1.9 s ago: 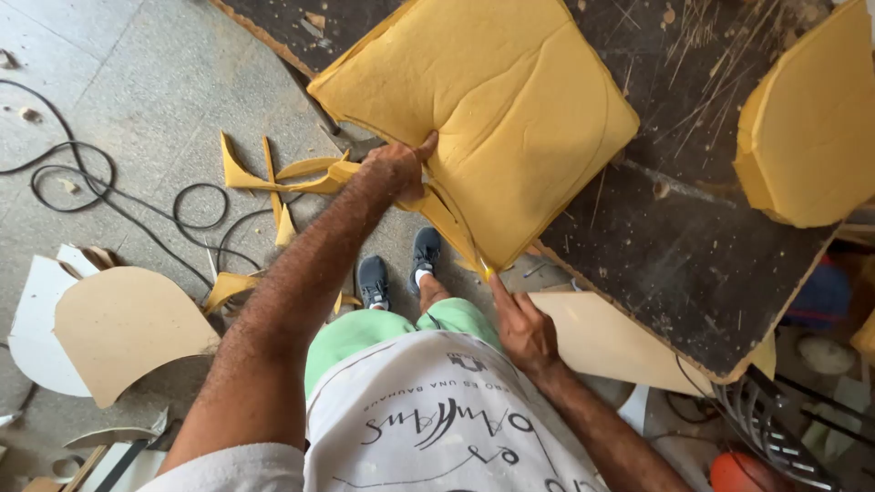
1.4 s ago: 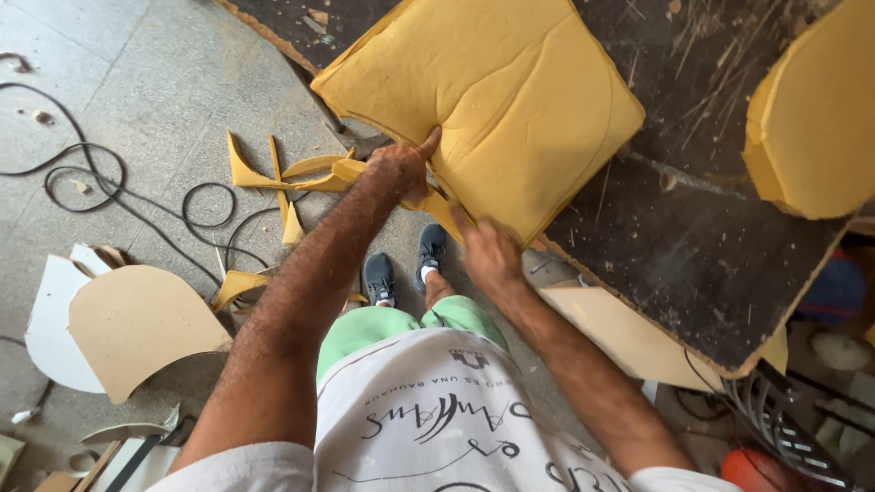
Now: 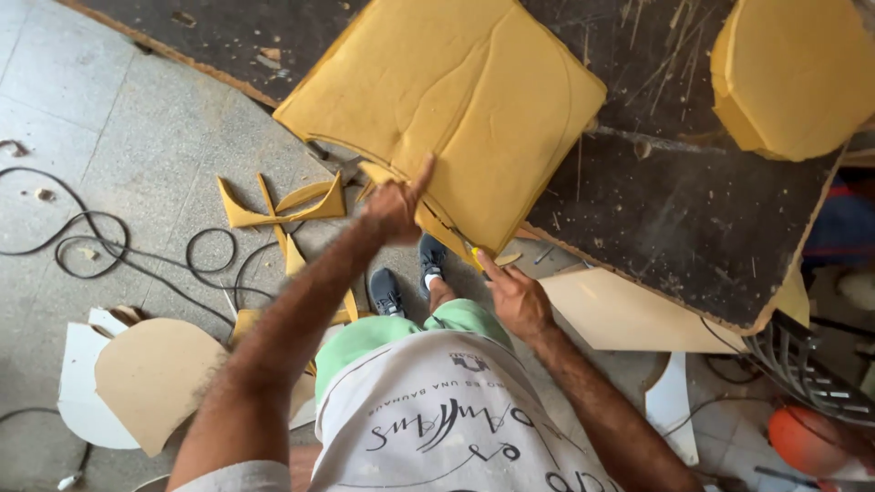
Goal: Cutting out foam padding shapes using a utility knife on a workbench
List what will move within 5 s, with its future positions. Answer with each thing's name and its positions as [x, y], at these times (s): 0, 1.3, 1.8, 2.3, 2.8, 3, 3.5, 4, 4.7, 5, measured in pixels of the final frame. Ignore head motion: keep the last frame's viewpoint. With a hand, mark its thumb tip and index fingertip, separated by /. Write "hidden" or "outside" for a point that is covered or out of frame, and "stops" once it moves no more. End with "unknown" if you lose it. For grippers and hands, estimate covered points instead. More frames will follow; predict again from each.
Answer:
yellow foam pad: [448, 109] [451, 110] [454, 112] [456, 107] [458, 107] [460, 110] [459, 105] [467, 105] [458, 22] [435, 73]
yellow utility knife: [477, 254] [452, 244] [458, 251] [450, 241] [472, 267] [450, 247] [534, 307] [573, 245] [573, 173] [543, 153]
curved yellow foam offcut: [429, 223] [411, 242] [410, 246] [406, 244] [425, 242] [426, 244] hidden hidden hidden hidden
left hand: [409, 231]/[429, 153] [436, 230]/[442, 160] [429, 212]/[447, 160] [432, 232]/[445, 163] [437, 240]/[443, 163] [430, 240]/[442, 166] [427, 247]/[413, 224] [421, 156]/[408, 150] outside [351, 107]/[320, 81]
right hand: [490, 284]/[477, 253] [472, 271]/[453, 240] [480, 291]/[459, 253] [454, 284]/[447, 234] [483, 303]/[478, 271] [455, 294]/[451, 248] [533, 324]/[540, 290] [566, 268]/[571, 254] [570, 198]/[581, 171] [541, 174]/[548, 154]

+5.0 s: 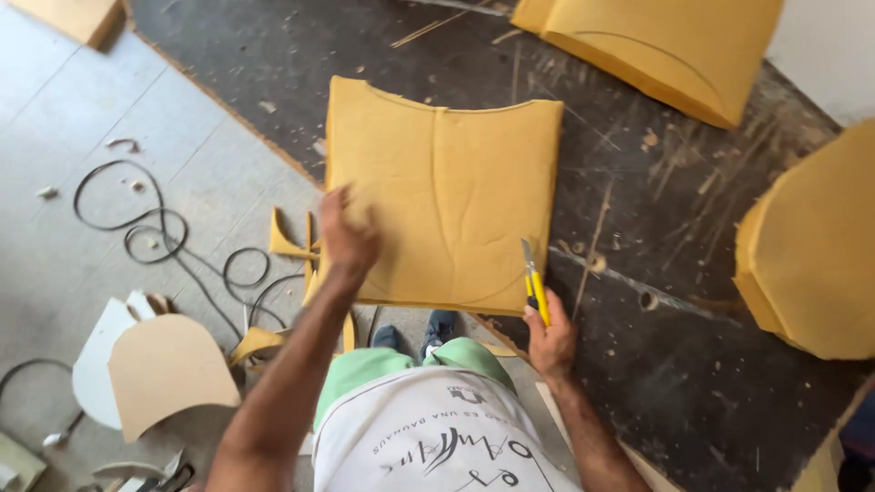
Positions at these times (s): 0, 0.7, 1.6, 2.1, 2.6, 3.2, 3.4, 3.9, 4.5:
yellow foam pad: [440, 205] [419, 234] [381, 236] [365, 237] [366, 240] [361, 240] [351, 246] [339, 253] [353, 250]
yellow utility knife: [536, 287] [431, 257] [293, 214] [301, 219] [292, 227] [284, 224] [291, 235] [279, 246] [286, 235]
left hand: [369, 209]/[347, 184] [392, 324]/[389, 334] [313, 200]/[320, 203] [313, 201]/[318, 200] [319, 202]/[325, 202] [318, 208]/[325, 208] [316, 209]/[322, 209] [270, 216]/[278, 218] [318, 221]/[318, 218]
right hand: [529, 307]/[541, 289] [432, 277]/[438, 260] [309, 230]/[287, 198] [319, 237]/[301, 209] [304, 242]/[292, 219] [293, 236]/[285, 216] [296, 247]/[296, 229] [288, 264]/[280, 238] [297, 250]/[287, 228]

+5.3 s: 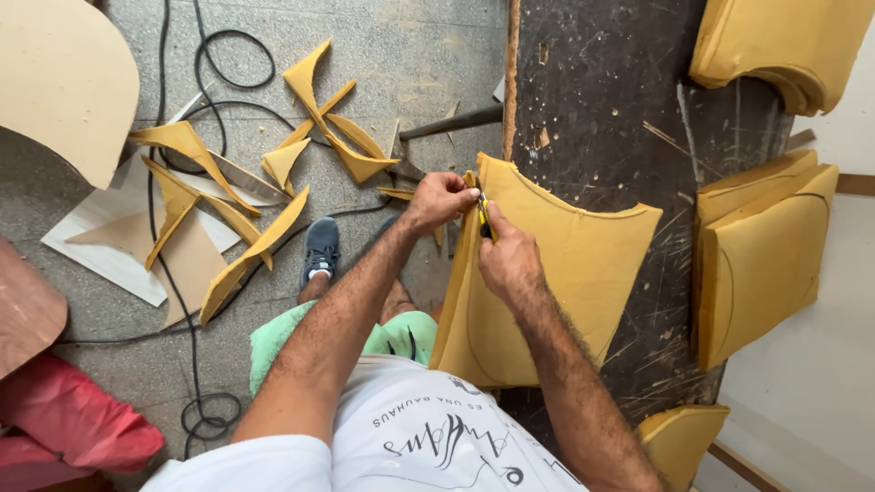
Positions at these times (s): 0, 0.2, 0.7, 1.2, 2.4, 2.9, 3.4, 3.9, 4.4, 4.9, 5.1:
yellow utility knife: [484, 215] [482, 214] [478, 214] [477, 228] [510, 265] [488, 251] [480, 253] [475, 255] [468, 249] [466, 273] [464, 270]
left hand: [478, 194]/[469, 196] [473, 191]/[473, 194] [465, 191]/[469, 193] [466, 202]/[466, 206] [470, 203]/[469, 212] [474, 212]/[471, 212] [466, 214]/[462, 221] [455, 215]/[450, 225] [452, 218]/[448, 230] [435, 213]/[435, 224] [443, 208]/[444, 202]
right hand: [490, 240]/[489, 206] [488, 240]/[484, 205] [486, 233]/[475, 202] [482, 250]/[480, 216] [511, 297]/[512, 245] [493, 278]/[492, 234] [487, 282]/[481, 242] [480, 280]/[473, 247] [474, 266]/[465, 235] [468, 307]/[466, 265] [470, 307]/[467, 263]

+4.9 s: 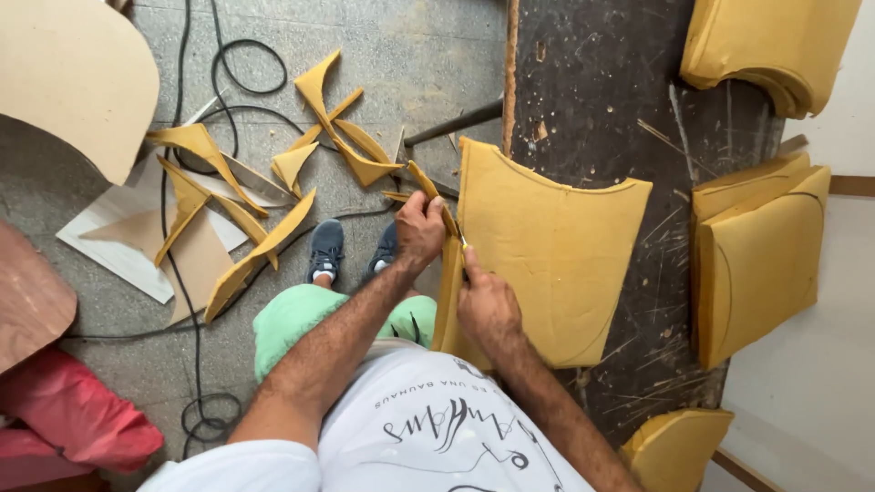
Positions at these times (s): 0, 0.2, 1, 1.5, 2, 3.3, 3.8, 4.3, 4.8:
yellow foam pad: [540, 262] [541, 262] [536, 263] [532, 263] [535, 264] [545, 253] [548, 247] stops
yellow utility knife: [465, 254] [463, 251] [463, 250] [466, 266] [458, 259] [490, 323] [477, 281] [467, 252] [470, 271]
left hand: [435, 198]/[435, 210] [442, 193]/[444, 188] [471, 200]/[469, 189] [472, 200]/[465, 191] [470, 199]/[462, 189] [478, 202]/[458, 178] [463, 239]/[457, 228] [459, 235]/[454, 227] [454, 234]/[451, 229]
right hand: [467, 286]/[464, 247] [468, 285]/[465, 245] [465, 267]/[462, 236] [470, 291]/[467, 256] [458, 279]/[457, 246] [490, 353]/[493, 318] [475, 309]/[481, 273] [470, 272]/[464, 236] [475, 296]/[468, 260]

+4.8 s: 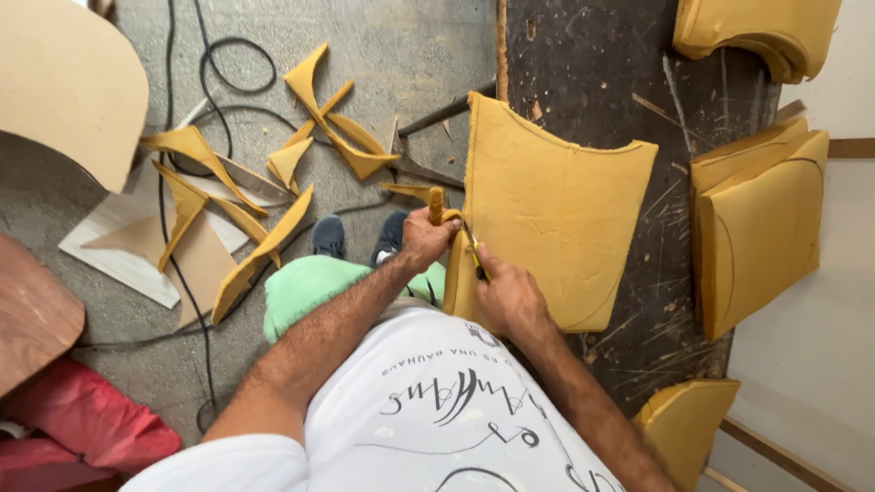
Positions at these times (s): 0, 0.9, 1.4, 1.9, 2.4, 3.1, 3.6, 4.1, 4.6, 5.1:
yellow foam pad: [550, 225] [548, 225] [549, 226] [553, 224] [552, 224] [545, 220] [552, 212] [569, 188] [569, 184] [563, 173]
yellow utility knife: [476, 256] [478, 270] [498, 267] [479, 263] [472, 257] [463, 262] [479, 277] [494, 222] [483, 203] [484, 195]
left hand: [457, 220]/[453, 216] [450, 217]/[446, 213] [473, 233]/[458, 227] [466, 229]/[457, 228] [456, 233]/[449, 229] [445, 233]/[439, 231] [475, 252]/[460, 239] [483, 169]/[470, 178] [469, 165]/[464, 184] [471, 167]/[468, 184]
right hand: [482, 280]/[473, 245] [479, 294]/[474, 257] [496, 295]/[497, 249] [485, 288]/[480, 249] [478, 281]/[469, 247] [471, 281]/[461, 251] [479, 296]/[479, 255] [493, 244]/[500, 204] [484, 234]/[486, 201] [488, 213]/[484, 184]

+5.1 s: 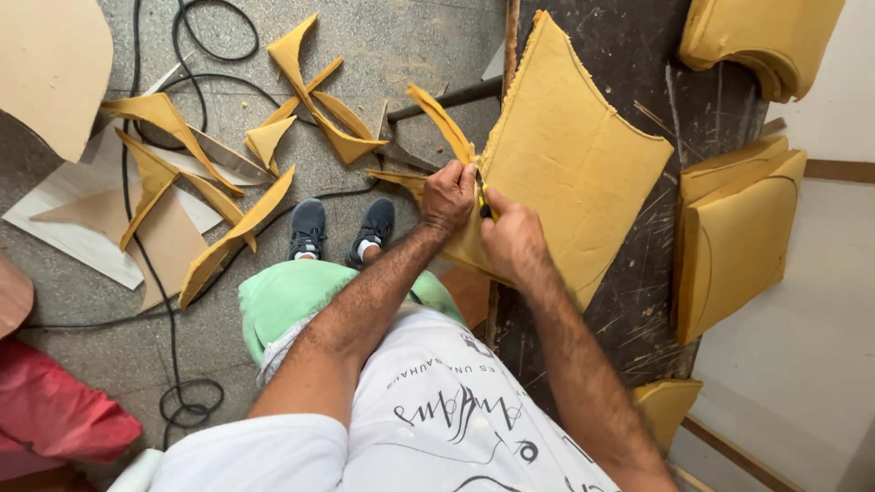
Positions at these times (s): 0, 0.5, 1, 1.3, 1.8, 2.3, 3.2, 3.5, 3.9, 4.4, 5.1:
yellow foam pad: [563, 178] [560, 180] [558, 178] [556, 176] [555, 175] [561, 177] [565, 185] [556, 182] [599, 189] [630, 183] [629, 185]
yellow utility knife: [483, 195] [483, 205] [481, 209] [478, 217] [487, 232] [475, 227] [483, 273] [502, 299] [529, 298] [552, 281] [543, 197]
left hand: [470, 164]/[465, 181] [469, 165]/[462, 182] [473, 167]/[464, 182] [469, 167]/[461, 182] [485, 167]/[461, 164] [492, 166]/[477, 165] [487, 169]/[477, 165] [492, 168]/[471, 160] [534, 173]/[527, 150] [558, 181]/[580, 150] [517, 212]/[566, 163]
right hand: [486, 215]/[483, 183] [477, 228]/[473, 197] [478, 223]/[472, 199] [474, 227]/[469, 203] [486, 249]/[485, 215] [475, 248]/[473, 214] [492, 311]/[486, 280] [509, 333]/[506, 304] [517, 321]/[537, 294] [549, 296]/[550, 283] [536, 235]/[546, 197]

